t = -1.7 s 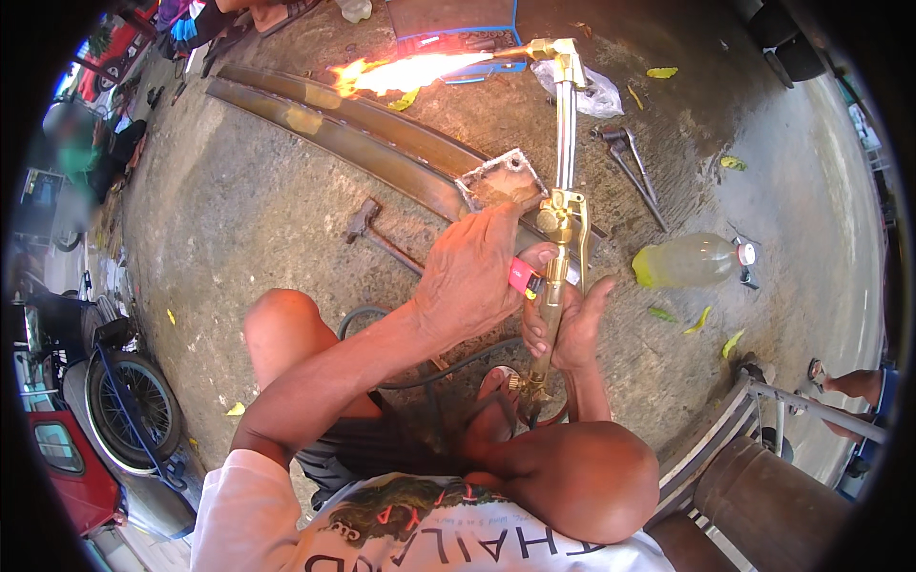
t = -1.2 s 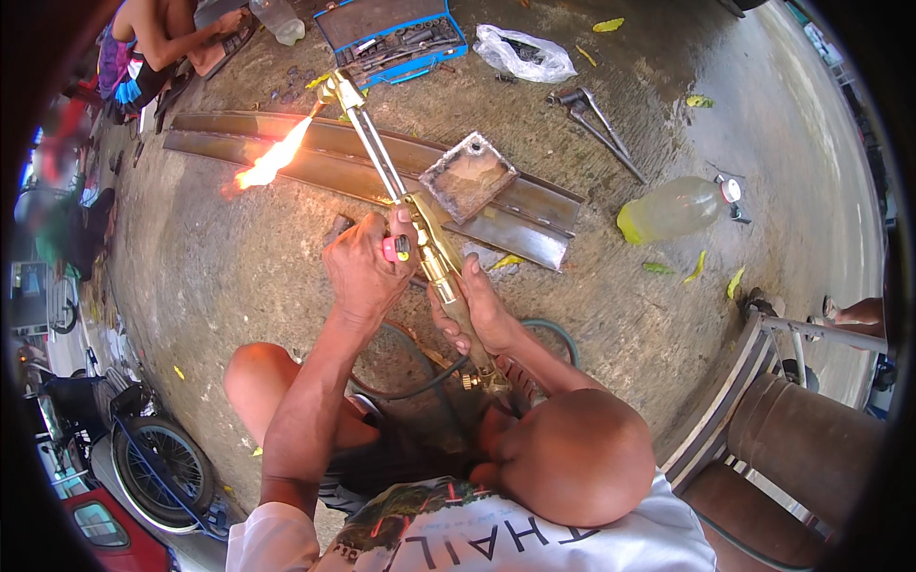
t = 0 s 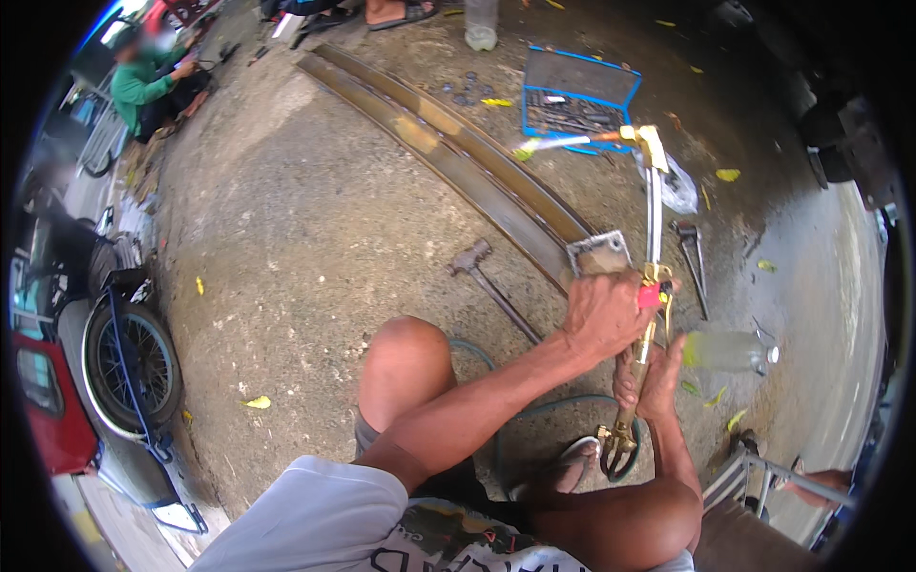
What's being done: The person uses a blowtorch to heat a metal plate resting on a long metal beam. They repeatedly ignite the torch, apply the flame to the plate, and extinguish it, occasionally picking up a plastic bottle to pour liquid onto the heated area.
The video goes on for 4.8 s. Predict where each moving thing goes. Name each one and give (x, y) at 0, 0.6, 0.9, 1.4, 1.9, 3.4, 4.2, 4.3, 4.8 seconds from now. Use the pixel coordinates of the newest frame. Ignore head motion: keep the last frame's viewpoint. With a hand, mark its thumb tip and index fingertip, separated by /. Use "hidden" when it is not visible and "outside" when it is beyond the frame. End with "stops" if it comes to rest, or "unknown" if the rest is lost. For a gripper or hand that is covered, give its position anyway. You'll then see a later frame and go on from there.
brass cutting torch: (653, 293) (692, 293) (702, 274) (714, 281) (708, 323) (623, 339) stops
pink lighter: (653, 296) (640, 288) (586, 333) (625, 388) (625, 383) (601, 316) (581, 418) (580, 422) (583, 429)
left hand: (670, 288)/(627, 296) (668, 275)/(626, 294) (611, 328)/(601, 348) (643, 395)/(634, 397) (649, 383)/(628, 388) (610, 317)/(603, 333) (597, 425)/(595, 433) (599, 433)/(596, 439) (601, 439)/(594, 448)
right hand: (693, 333)/(631, 360) (718, 330)/(666, 349) (721, 313)/(674, 330) (727, 318)/(679, 332) (729, 355)/(679, 369) (645, 353)/(609, 380) stops

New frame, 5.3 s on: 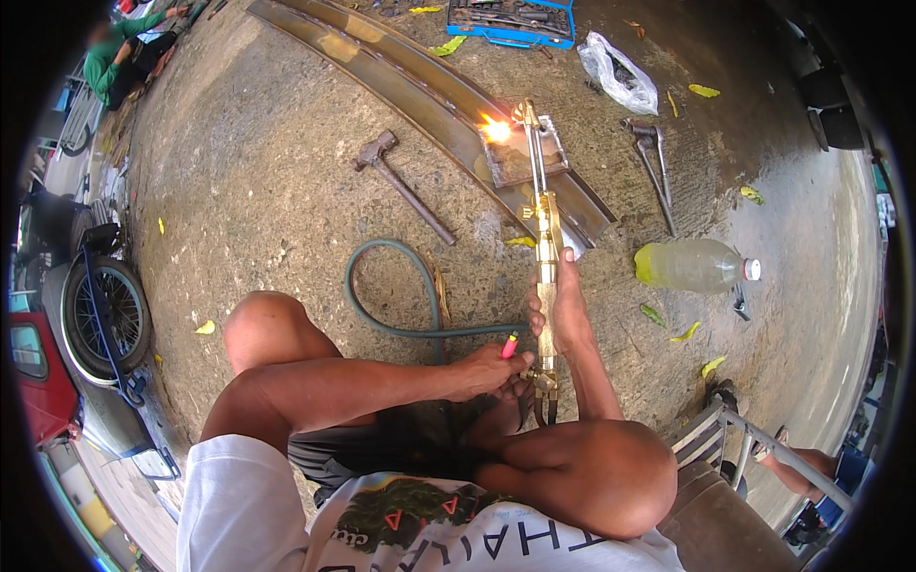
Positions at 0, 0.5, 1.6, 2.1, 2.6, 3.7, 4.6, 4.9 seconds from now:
pink lighter: (510, 347) (474, 256) (505, 212) (502, 212) stops
left hand: (532, 352)/(521, 375) (498, 250)/(502, 273) (532, 207)/(534, 227) stops

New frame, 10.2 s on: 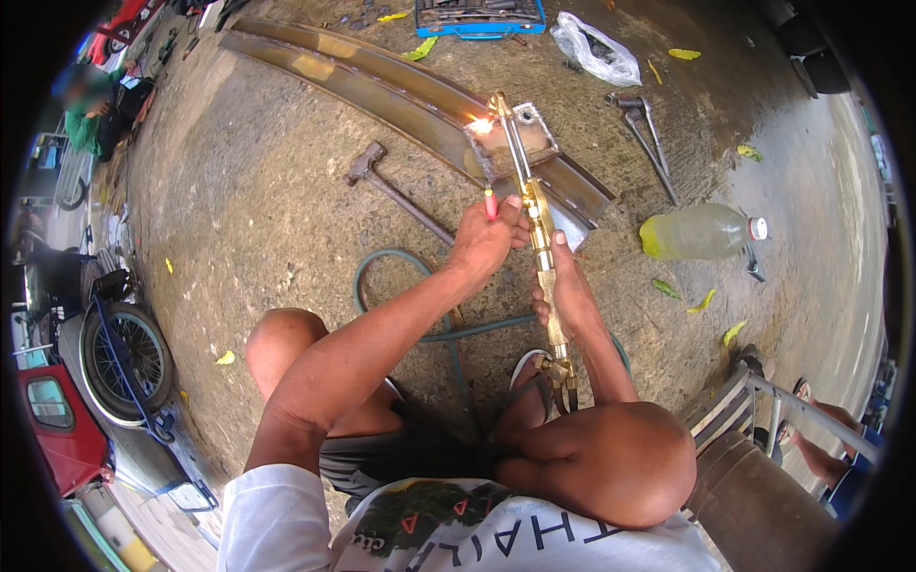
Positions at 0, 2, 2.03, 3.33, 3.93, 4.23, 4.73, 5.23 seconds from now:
pink lighter: (491, 203) (524, 346) (522, 348) (496, 207) stops
left hand: (517, 196)/(523, 215) (548, 355)/(548, 372) (546, 355)/(545, 374) (519, 200)/(525, 212) stops

